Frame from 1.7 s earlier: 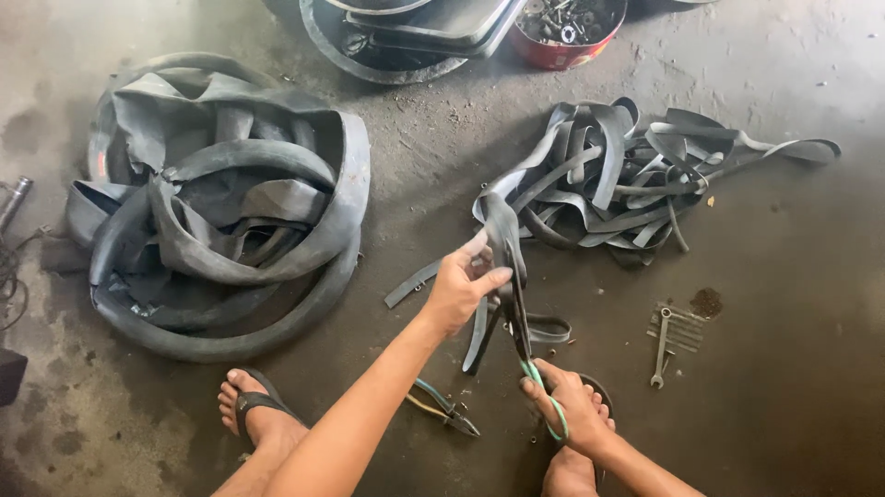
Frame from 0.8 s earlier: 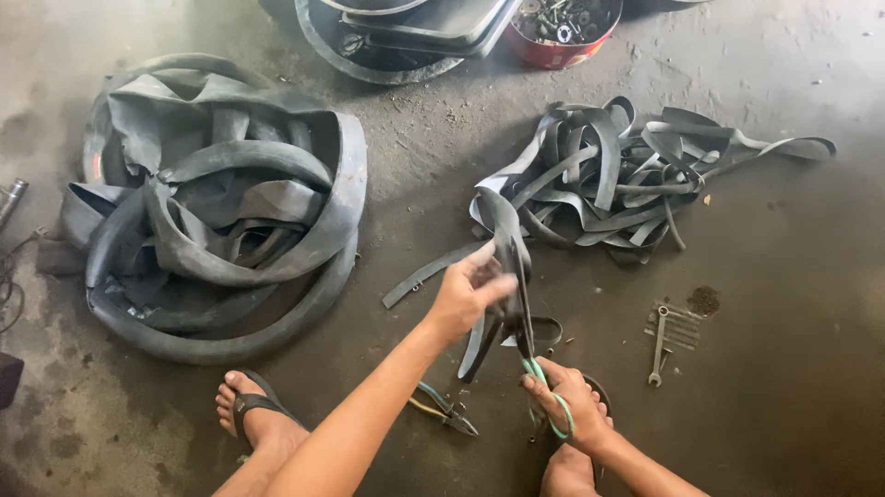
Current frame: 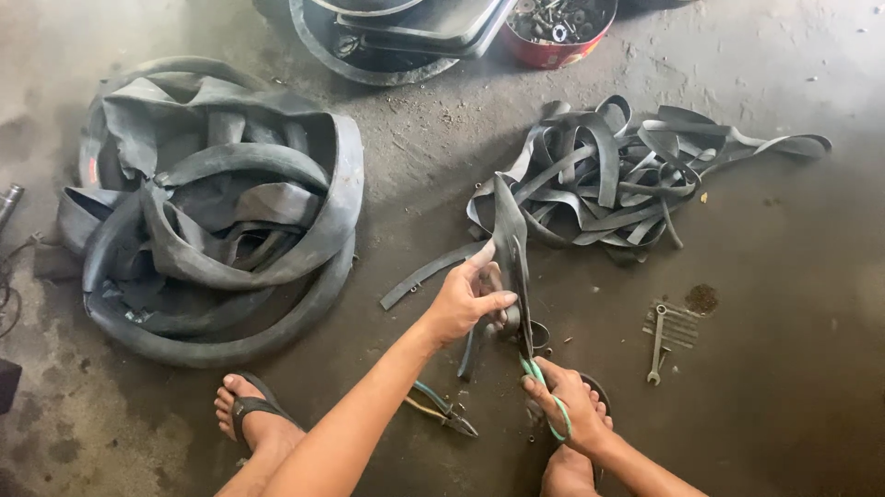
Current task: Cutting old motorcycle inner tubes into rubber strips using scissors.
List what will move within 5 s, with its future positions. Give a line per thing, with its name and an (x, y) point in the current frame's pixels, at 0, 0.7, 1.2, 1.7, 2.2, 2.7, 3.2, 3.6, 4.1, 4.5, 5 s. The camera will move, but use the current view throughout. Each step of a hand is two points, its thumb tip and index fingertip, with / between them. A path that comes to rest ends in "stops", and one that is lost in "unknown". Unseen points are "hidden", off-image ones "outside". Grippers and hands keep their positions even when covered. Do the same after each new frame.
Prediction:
green-handled scissors: (531, 364) (532, 362) (533, 362) (520, 385) (525, 372) (524, 369) (524, 365) stops
long rubber inner tube strip: (510, 262) (515, 265) (517, 263) (488, 245) (466, 240) (484, 242) (486, 243) (497, 256) stops
left hand: (513, 298)/(505, 240) (515, 305)/(509, 234) (518, 306)/(508, 233) (445, 220)/(507, 250) (440, 211)/(445, 208) (494, 281)/(485, 222) (495, 279)/(488, 237) (506, 290)/(503, 236) (506, 290)/(503, 235) (505, 288)/(499, 233) (507, 299)/(508, 243)
right hand: (522, 378)/(535, 384) (524, 382)/(532, 377) (522, 377)/(536, 380) (521, 419)/(530, 398) (520, 401)/(532, 387) (520, 387)/(532, 387) (523, 384)/(529, 381) stops

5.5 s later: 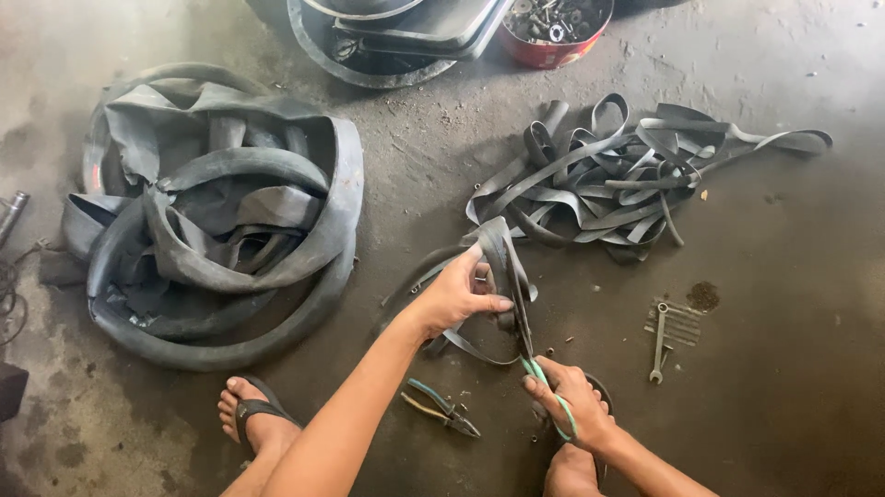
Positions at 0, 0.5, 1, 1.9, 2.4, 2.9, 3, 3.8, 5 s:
long rubber inner tube strip: (501, 265) (498, 265) (500, 265) (486, 252) (492, 266) (478, 249) (475, 246) (489, 266) (495, 267)
left hand: (509, 307)/(510, 250) (505, 303)/(506, 245) (505, 307)/(506, 259) (498, 278)/(498, 242) (501, 301)/(502, 247) (488, 272)/(488, 237) (487, 272)/(482, 240) (500, 304)/(497, 233) (504, 309)/(497, 273)

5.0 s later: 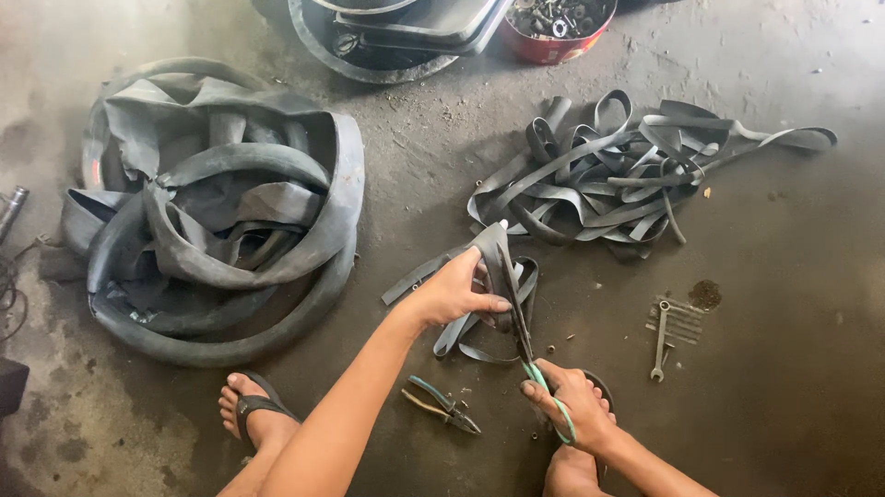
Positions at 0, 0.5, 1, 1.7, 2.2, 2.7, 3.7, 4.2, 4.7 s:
left hand: (505, 307)/(498, 270) (498, 292)/(492, 249) (507, 311)/(507, 260) (499, 295)/(494, 259) (503, 306)/(505, 257) (497, 279)/(494, 245) (510, 301)/(507, 251) (509, 302)/(507, 266) (508, 303)/(509, 260)
right hand: (523, 384)/(545, 389) (522, 391)/(539, 388) (524, 387)/(544, 386) (518, 392)/(532, 381) (519, 388)/(541, 391) (520, 386)/(540, 387) (521, 381)/(544, 386) (522, 383)/(535, 370) (521, 381)/(543, 386)

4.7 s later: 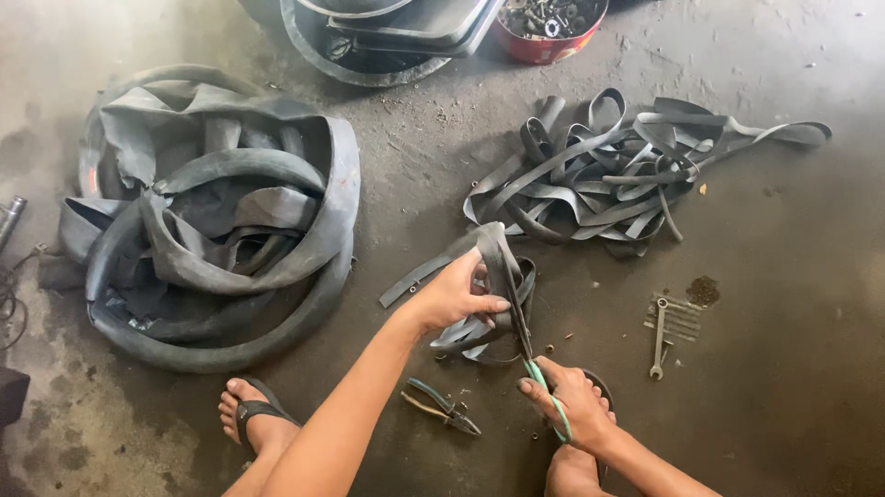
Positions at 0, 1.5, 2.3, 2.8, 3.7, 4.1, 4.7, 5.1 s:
long rubber inner tube strip: (498, 268) (481, 256) (494, 273) (493, 269) (490, 269) (499, 276) (497, 280) (495, 282)
left hand: (505, 303)/(505, 260) (491, 281)/(492, 248) (500, 302)/(500, 272) (502, 302)/(503, 242) (497, 292)/(492, 232) (502, 296)/(512, 260) stops

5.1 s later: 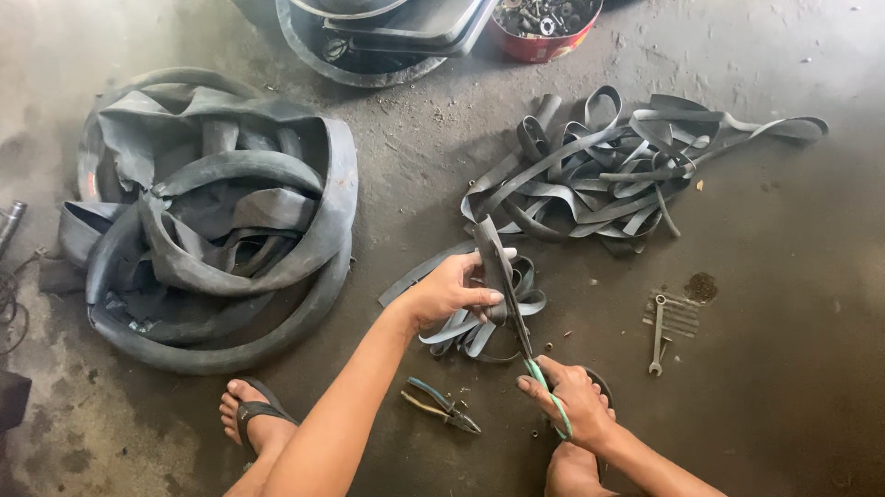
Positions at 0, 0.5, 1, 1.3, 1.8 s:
left hand: (499, 298)/(514, 259) (503, 288)/(512, 264) (498, 290)/(512, 269) (498, 292)/(510, 274) (491, 286)/(500, 272)

